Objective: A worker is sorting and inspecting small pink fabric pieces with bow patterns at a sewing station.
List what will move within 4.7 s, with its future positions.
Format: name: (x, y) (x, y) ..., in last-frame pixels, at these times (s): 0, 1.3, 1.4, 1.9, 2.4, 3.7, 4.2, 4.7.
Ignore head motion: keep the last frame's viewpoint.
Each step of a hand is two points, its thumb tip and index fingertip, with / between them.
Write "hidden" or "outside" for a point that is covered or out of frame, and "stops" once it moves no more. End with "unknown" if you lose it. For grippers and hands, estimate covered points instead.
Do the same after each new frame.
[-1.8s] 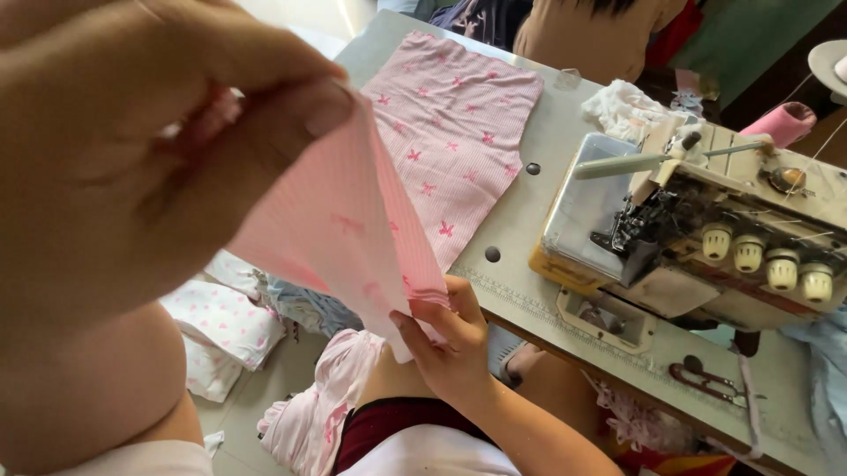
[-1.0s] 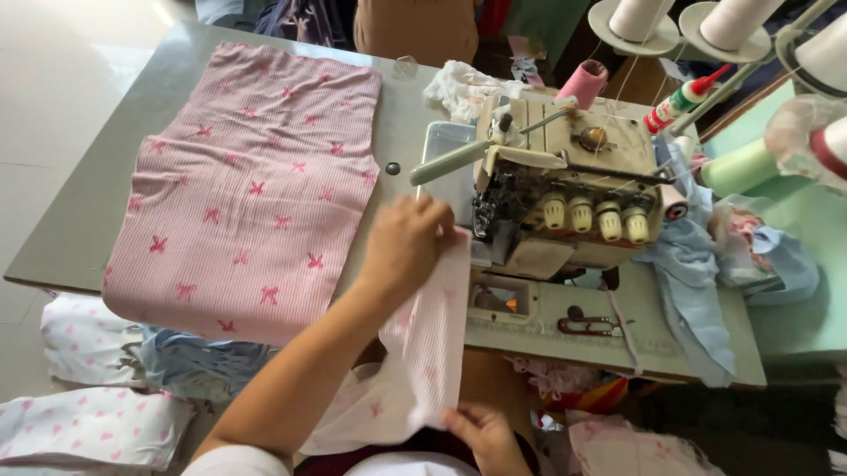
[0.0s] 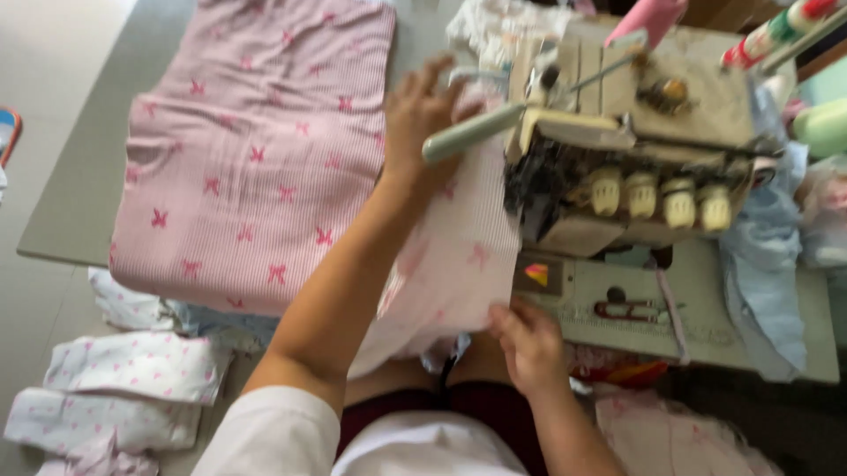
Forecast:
pink bow-print garment: (450, 258) (448, 268) (449, 266) (449, 278) (451, 256) (457, 267) (467, 340) (475, 366)
left hand: (466, 110)/(472, 100) (374, 372)/(377, 361) (378, 377)/(388, 359) (376, 387)/(375, 363) (381, 360)/(376, 328) (435, 454)/(422, 454) outside outside
right hand: (494, 316)/(489, 311) (442, 408)/(454, 395) (450, 413)/(451, 391) (469, 428)/(475, 441) (489, 385)/(495, 385) (466, 474)/(461, 470) outside outside

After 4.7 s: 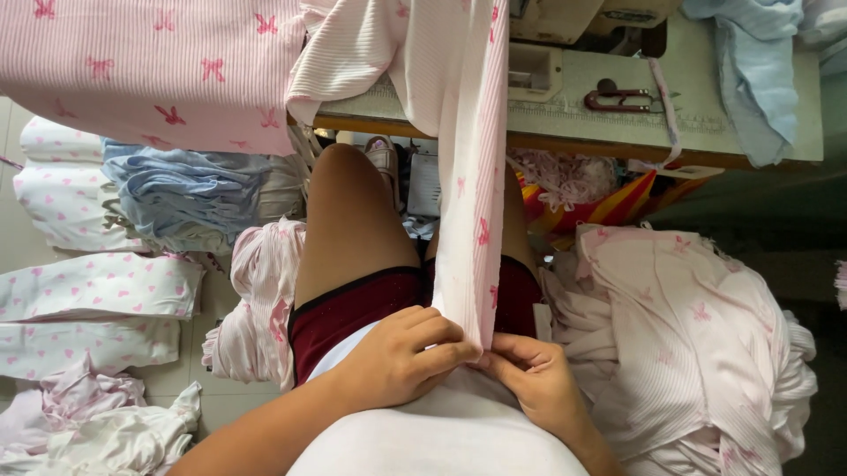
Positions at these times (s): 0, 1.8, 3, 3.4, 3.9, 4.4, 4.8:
pink bow-print garment: (457, 119) (428, 6) (399, 71) (374, 29) (519, 164) (632, 270) (634, 237)
pink bow-print fabric panel: hidden hidden hidden hidden hidden (258, 252) (326, 238)
left hand: (465, 353)/(476, 349) outside (369, 137)/(378, 86) (354, 35)/(361, 19) (267, 174)/(270, 179) (274, 176)/(273, 180) (345, 227)/(350, 209)
right hand: (476, 355)/(464, 343) (518, 226)/(498, 204) (491, 8)/(460, 30) (476, 84)/outside unknown

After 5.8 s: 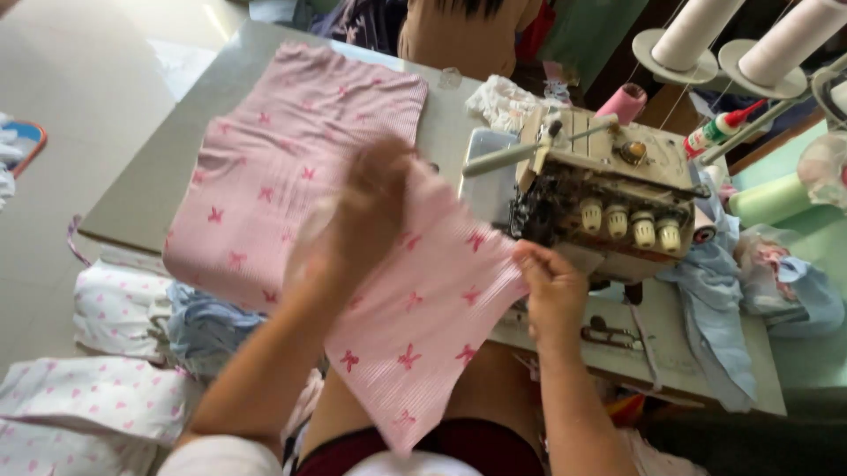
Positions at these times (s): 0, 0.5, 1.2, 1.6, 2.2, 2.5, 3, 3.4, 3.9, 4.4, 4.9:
pink bow-print fabric panel: (417, 297) (405, 266) (411, 274) (411, 274) (411, 274) (411, 274) (411, 274) (411, 274) (376, 245) stops
pink bow-print fabric panel: hidden hidden hidden (280, 392) (249, 412) (287, 401) (331, 359) (408, 332) (447, 314) (453, 310) (456, 298)
left hand: (407, 190)/(413, 177) (526, 288)/(530, 239) (277, 356)/(273, 353) (293, 352)/(291, 352) (196, 393)/(186, 387) (215, 361)/(214, 352) outside (498, 285)/(515, 258) (511, 221)/(512, 217) (502, 215)/(504, 209) (500, 184)/(493, 189)
right hand: (518, 257)/(525, 250) (454, 358)/(456, 352) (421, 457)/(411, 472) (398, 411)/(377, 406) (318, 412)/(324, 399) (363, 415)/(390, 414) (539, 365)/(535, 368) (493, 296)/(501, 287) (486, 315)/(485, 308) (500, 321)/(495, 334) (507, 296)/(505, 310)

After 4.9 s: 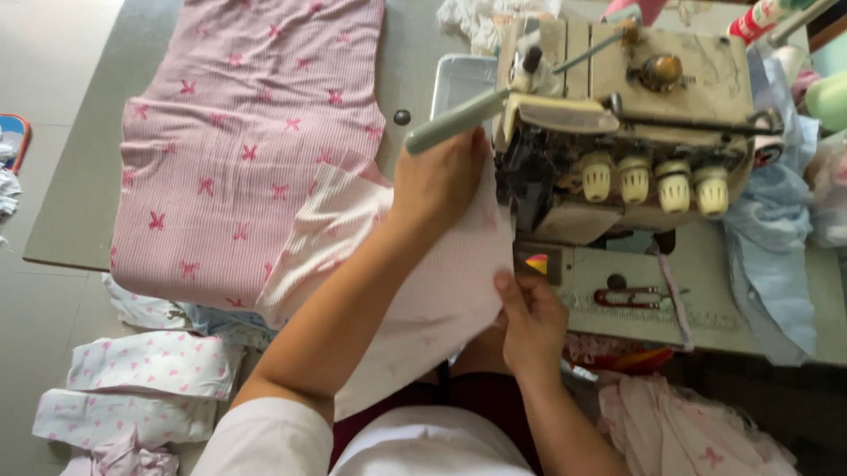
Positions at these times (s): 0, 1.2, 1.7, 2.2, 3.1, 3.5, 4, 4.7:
pink bow-print fabric panel: (331, 231) (333, 258) (335, 238) (351, 215) (423, 423) (327, 294) (303, 254) (256, 365)
pink bow-print fabric panel: (437, 291) (438, 282) (425, 206) (398, 162) (425, 431) (322, 307) (308, 260) (220, 399)
left hand: (479, 136)/(470, 143) (424, 362)/(430, 341) (439, 269)/(465, 245) (420, 203)/(428, 172) (450, 418)/(449, 429) (122, 124)/(143, 149) (428, 334)/(431, 270) (17, 468)/(27, 420)
right hand: (502, 277)/(503, 291) (491, 419)/(520, 373) (487, 314)/(495, 291) (489, 256)/(495, 233) outside/(467, 454) (508, 352)/(511, 331) (434, 315)/(463, 263) (353, 362)/(350, 366)

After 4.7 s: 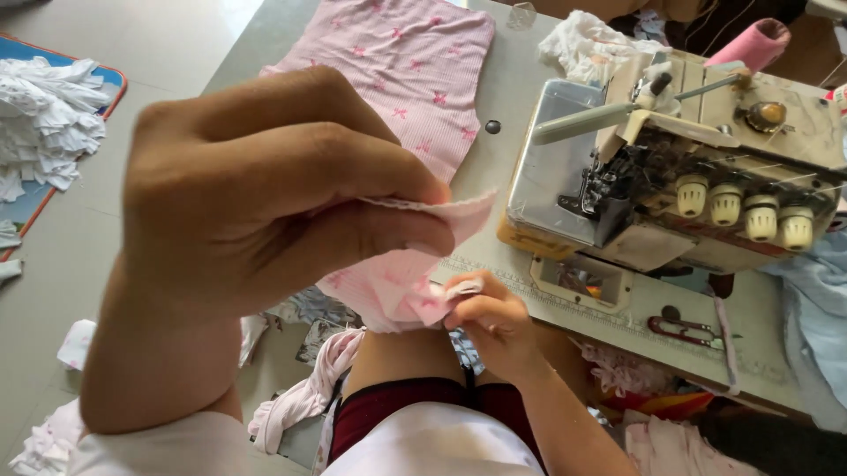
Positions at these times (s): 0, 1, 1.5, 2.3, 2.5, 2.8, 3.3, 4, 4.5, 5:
pink bow-print fabric panel: (390, 284) (375, 310) (368, 255) (473, 290) (461, 279) (477, 279) (501, 245) (528, 209) (546, 316) (486, 356)
pink bow-print fabric panel: (397, 284) (380, 310) (367, 248) (504, 308) (508, 323) (522, 321) (535, 262) (540, 211) (553, 311) (492, 358)
left hand: (438, 214)/(435, 193) (339, 188)/(324, 176) (331, 119)/(328, 114) (581, 200)/(567, 180) (577, 219)/(567, 215) (575, 204)/(580, 200) (590, 147)/(588, 121) (567, 56)/(555, 25) (550, 333)/(556, 324) (380, 250)/(369, 238)
right hand: (453, 309)/(452, 311) (395, 338)/(413, 328) (468, 342)/(492, 344) (539, 392)/(543, 384) (529, 419)/(524, 400) (548, 420)/(546, 406) (551, 365)/(561, 344) (603, 252)/(602, 236) (631, 254)/(607, 254) (564, 450)/(591, 448)

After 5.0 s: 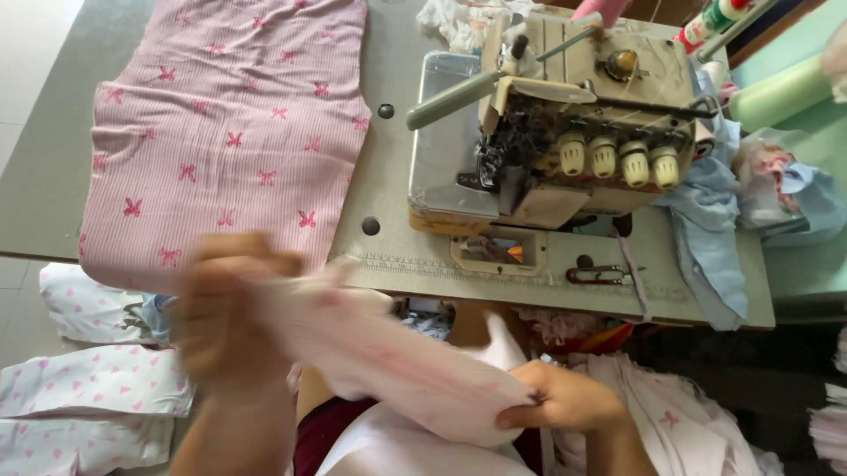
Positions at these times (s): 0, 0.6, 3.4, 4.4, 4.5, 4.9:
pink bow-print fabric panel: (397, 364) (443, 318) outside (443, 342) (443, 338) (440, 287)
pink bow-print fabric panel: (404, 364) (447, 312) outside (454, 322) (454, 318) (448, 269)
left hand: (239, 287)/(224, 276) (463, 389)/(422, 362) outside (462, 184)/(463, 185) (461, 177)/(463, 174) (464, 125)/(458, 95)
right hand: (499, 428)/(524, 416) (486, 283)/(474, 238) (292, 444)/(283, 443) (462, 433)/(453, 438) (461, 430)/(457, 438) (464, 381)/(489, 390)

